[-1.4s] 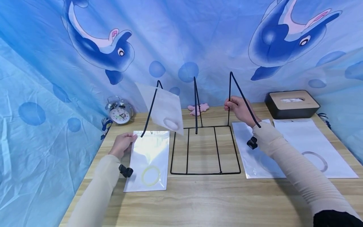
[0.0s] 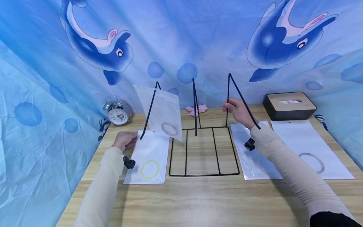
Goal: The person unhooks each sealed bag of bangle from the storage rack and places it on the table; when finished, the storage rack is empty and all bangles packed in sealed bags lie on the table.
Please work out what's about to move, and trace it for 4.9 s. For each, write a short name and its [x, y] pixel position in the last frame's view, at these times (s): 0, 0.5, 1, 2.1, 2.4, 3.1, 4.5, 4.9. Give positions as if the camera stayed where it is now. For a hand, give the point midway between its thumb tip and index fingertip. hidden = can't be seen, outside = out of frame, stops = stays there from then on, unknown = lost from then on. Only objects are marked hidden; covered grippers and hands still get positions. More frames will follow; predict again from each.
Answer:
sealed bag with purple bangle: [163, 112] [163, 112] [163, 112] [163, 111] [164, 111] [158, 112] [150, 145] [149, 154]
left hand: [132, 134] [128, 130] [129, 112] [136, 85] [138, 85] [130, 95] [118, 122] [114, 132]

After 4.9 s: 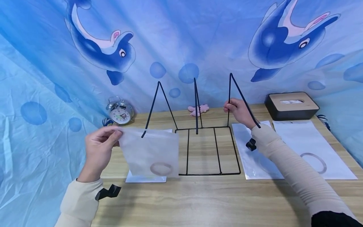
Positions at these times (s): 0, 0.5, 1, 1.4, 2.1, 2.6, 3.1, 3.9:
sealed bag with purple bangle: [151, 153] [146, 160] [139, 180] [131, 184] [115, 175] [109, 169] [111, 159] [115, 157]
left hand: [117, 131] [110, 138] [107, 153] [101, 156] [88, 149] [85, 143] [89, 134] [97, 133]

